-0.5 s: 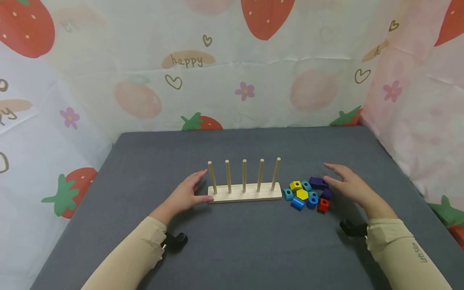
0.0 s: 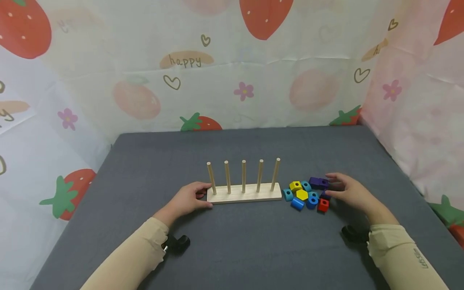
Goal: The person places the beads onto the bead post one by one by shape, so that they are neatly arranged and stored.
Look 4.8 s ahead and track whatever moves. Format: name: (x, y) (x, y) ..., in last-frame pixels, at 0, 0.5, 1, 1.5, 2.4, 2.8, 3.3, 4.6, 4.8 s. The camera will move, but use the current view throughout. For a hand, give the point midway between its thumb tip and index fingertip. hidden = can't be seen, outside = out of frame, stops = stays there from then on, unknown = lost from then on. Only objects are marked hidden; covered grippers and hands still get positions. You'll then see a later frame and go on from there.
purple cube bead: (326, 195) (326, 195) (326, 196) (325, 181) (299, 152) (275, 145) (236, 150) (208, 161) (208, 163)
right hand: (315, 181) (317, 190) (314, 194) (312, 182) (288, 154) (267, 147) (233, 151) (206, 161) (206, 162)

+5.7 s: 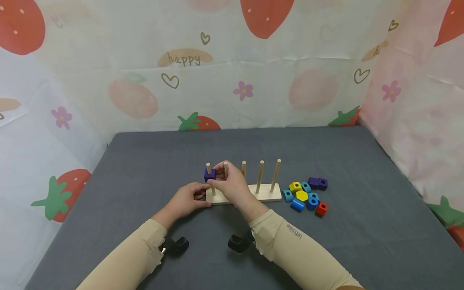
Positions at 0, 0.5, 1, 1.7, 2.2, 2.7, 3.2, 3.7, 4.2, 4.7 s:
purple cube bead: (210, 176) (212, 184) (212, 189) (213, 192) stops
right hand: (210, 173) (212, 181) (213, 185) (215, 185) (217, 184) (223, 182) (240, 180) (285, 170) (315, 164) (319, 171)

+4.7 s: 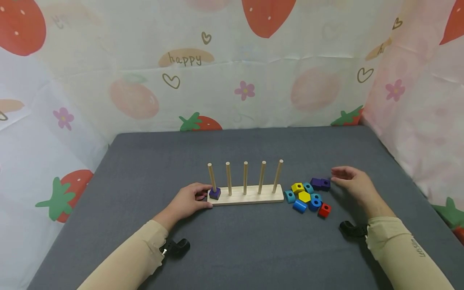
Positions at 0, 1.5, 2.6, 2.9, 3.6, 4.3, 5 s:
purple cube bead: (326, 184) (326, 173) (295, 144) (279, 143) (234, 153) (210, 159) (208, 160)
right hand: (321, 172) (316, 171) (288, 145) (273, 144) (231, 153) (209, 159) (208, 161)

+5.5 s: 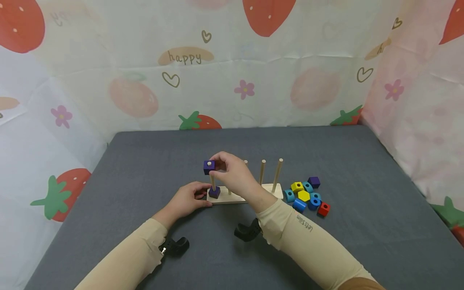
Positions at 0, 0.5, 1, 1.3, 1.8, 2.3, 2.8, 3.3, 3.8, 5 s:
purple cube bead: (209, 167) (210, 169) (211, 179) (213, 184) stops
right hand: (208, 166) (212, 165) (214, 177) (215, 182) (216, 185) (217, 184) (225, 184) (243, 189) (271, 185) (306, 176)

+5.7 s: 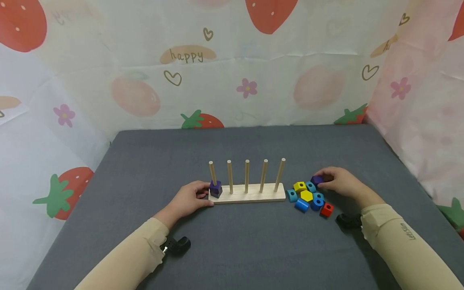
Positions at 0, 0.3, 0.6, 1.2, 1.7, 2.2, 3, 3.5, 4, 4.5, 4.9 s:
purple cube bead: (317, 180) (318, 179) (318, 179) (317, 179) (319, 167) (304, 144) (240, 149) (214, 156) (208, 160) (212, 161) (211, 164)
right hand: (307, 179) (308, 177) (309, 176) (308, 177) (310, 166) (296, 145) (238, 150) (213, 155) (208, 160) (211, 161) (212, 162)

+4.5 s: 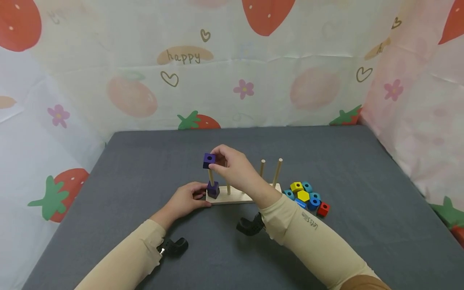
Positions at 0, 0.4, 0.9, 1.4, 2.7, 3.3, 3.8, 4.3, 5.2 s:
purple cube bead: (210, 161) (208, 165) (210, 172) (212, 180) stops
right hand: (208, 161) (209, 162) (212, 169) (213, 177) (215, 167) (223, 157) (263, 152) (293, 173) (314, 202)

